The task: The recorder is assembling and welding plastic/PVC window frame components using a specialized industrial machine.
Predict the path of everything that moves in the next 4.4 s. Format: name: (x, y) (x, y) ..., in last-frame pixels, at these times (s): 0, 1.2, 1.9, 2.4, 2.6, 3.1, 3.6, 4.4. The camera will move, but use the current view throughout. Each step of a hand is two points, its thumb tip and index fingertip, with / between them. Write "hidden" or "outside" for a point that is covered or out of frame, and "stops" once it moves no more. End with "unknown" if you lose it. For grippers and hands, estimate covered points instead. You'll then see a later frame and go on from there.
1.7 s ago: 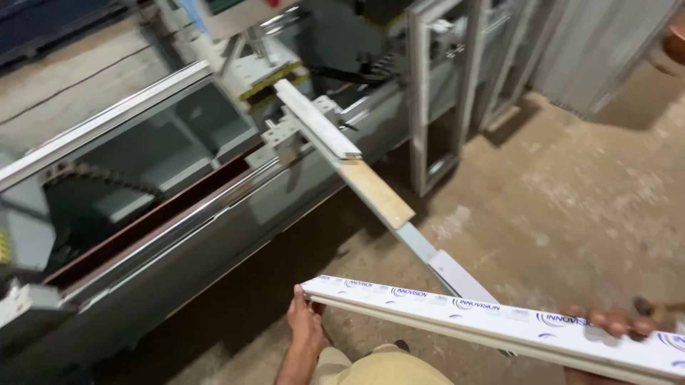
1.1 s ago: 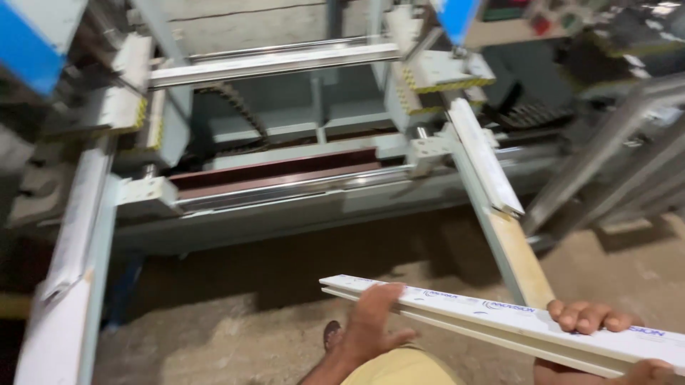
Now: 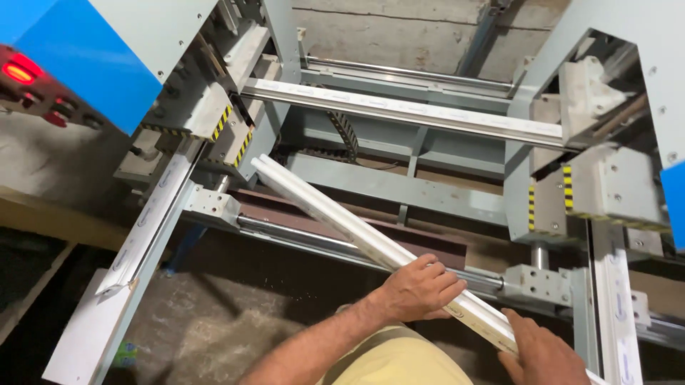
white mitred PVC profile bar: (433, 284) (455, 255) (461, 230) (451, 239) (430, 229) (433, 161) (434, 121) (422, 114)
white U-shaped three-sided PVC window frame: (405, 111) (387, 128) (363, 227) (387, 289) (380, 288) (378, 286) (376, 300) (376, 300)
left hand: (449, 315)/(456, 286) (378, 139)/(382, 121) (343, 230)/(352, 207) (333, 280)/(343, 261) (339, 280)/(348, 261) (343, 258)/(327, 238) (207, 202)/(197, 194) (178, 170)/(126, 170)
right hand: (503, 364)/(508, 310) (448, 276)/(473, 259) (463, 267)/(480, 246) (462, 281)/(471, 252) (441, 254)/(450, 235) (403, 164)/(405, 150) (409, 119)/(411, 103) (413, 121)/(403, 100)

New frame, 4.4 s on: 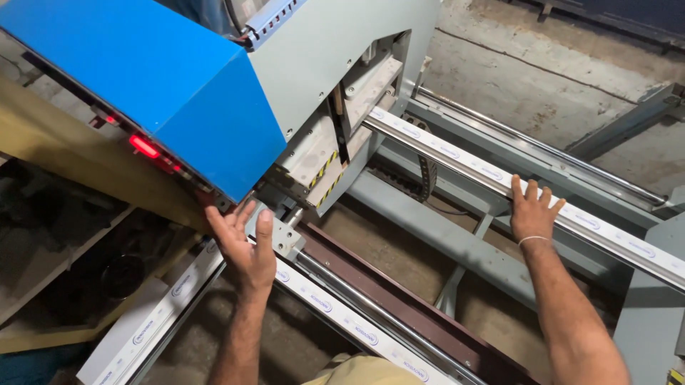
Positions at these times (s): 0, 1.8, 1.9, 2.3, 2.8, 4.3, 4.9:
white mitred PVC profile bar: (535, 199) (525, 202) stops
white U-shaped three-sided PVC window frame: (407, 364) (407, 364) (407, 364) (407, 364) (407, 364) outside outside
right hand: (521, 201)/(517, 174) (508, 222)/(502, 179) (508, 224)/(500, 180) (514, 224)/(505, 181) (521, 220)/(514, 191) (507, 246)/(533, 228) outside

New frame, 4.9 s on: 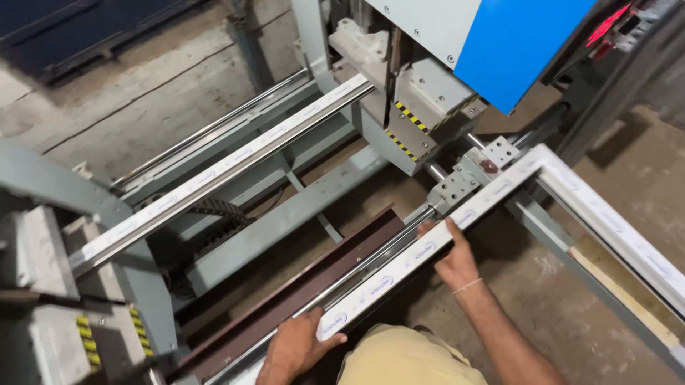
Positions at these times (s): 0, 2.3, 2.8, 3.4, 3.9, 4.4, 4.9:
white U-shaped three-sided PVC window frame: (375, 289) outside outside outside outside outside outside
right hand: (451, 221)/(432, 222) outside outside outside/(469, 379) (553, 352)/(524, 319) (581, 329)/(547, 291) (579, 320)/(559, 297)

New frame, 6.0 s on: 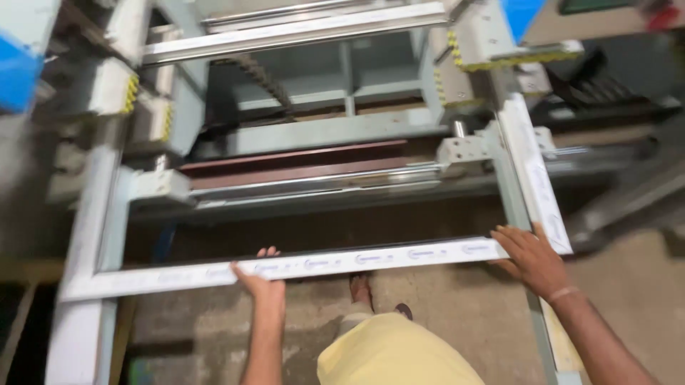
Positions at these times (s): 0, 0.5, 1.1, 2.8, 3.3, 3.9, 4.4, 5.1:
white U-shaped three-sided PVC window frame: (316, 264) (331, 278) (350, 273) (371, 261) (385, 260) (391, 257) (395, 259) (336, 266)
left hand: (231, 266)/(256, 252) (323, 288)/(332, 298) (482, 262)/(473, 255) unknown
right hand: (492, 260)/(491, 230) (520, 257)/(548, 232) (567, 233)/(558, 217) (554, 225)/(545, 211) (551, 224)/(541, 213) (550, 222)/(540, 212) (549, 220)/(540, 211) (552, 214)/(545, 207)

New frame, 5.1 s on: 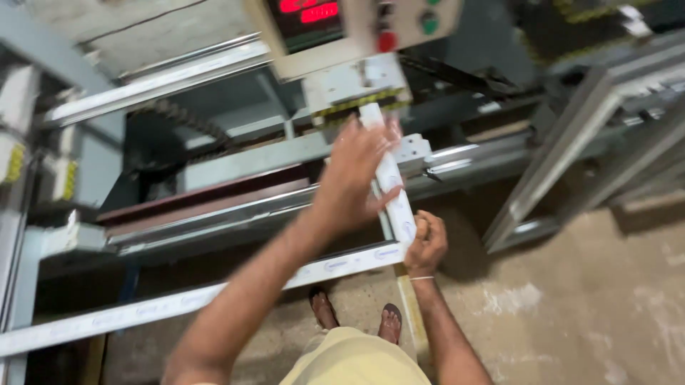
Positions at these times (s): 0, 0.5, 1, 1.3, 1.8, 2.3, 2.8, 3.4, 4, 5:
white U-shaped three-sided PVC window frame: (187, 302) (171, 326) (76, 353) (76, 353) (90, 331) (51, 345) (60, 343) (57, 338) (62, 337) (105, 322)
left hand: (396, 178)/(393, 135) (186, 338)/(173, 328) (90, 376)/(81, 368) outside (2, 345)/(13, 337) outside/(10, 335) outside/(20, 333) outside/(18, 333) outside/(21, 332) (0, 342)/(39, 326)
right hand: (422, 219)/(420, 212) (442, 210)/(440, 211) (322, 231)/(334, 229) (199, 202)/(216, 194) outside outside outside outside outside outside

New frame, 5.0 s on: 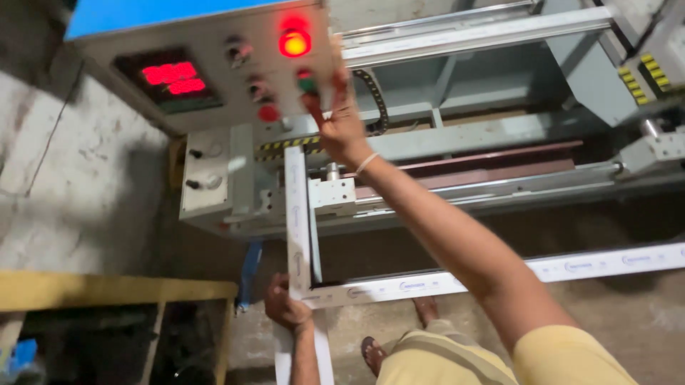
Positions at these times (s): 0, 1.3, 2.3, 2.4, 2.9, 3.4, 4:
white U-shaped three-sided PVC window frame: (466, 281) (475, 292) (529, 280) (528, 282) (543, 280) (564, 273) (563, 272)
left hand: (279, 286)/(291, 277) (288, 278)/(269, 279) (292, 269)/(275, 270) (292, 268)/(275, 267) (309, 260)/(276, 253) (303, 261)/(276, 254) (297, 261)/(273, 256)
right hand: (307, 101)/(335, 57) (295, 122)/(318, 68) (452, 270)/(457, 257) (454, 267)/(458, 256) (466, 257)/(470, 252) (496, 245)/(502, 246) (492, 244)/(498, 246)

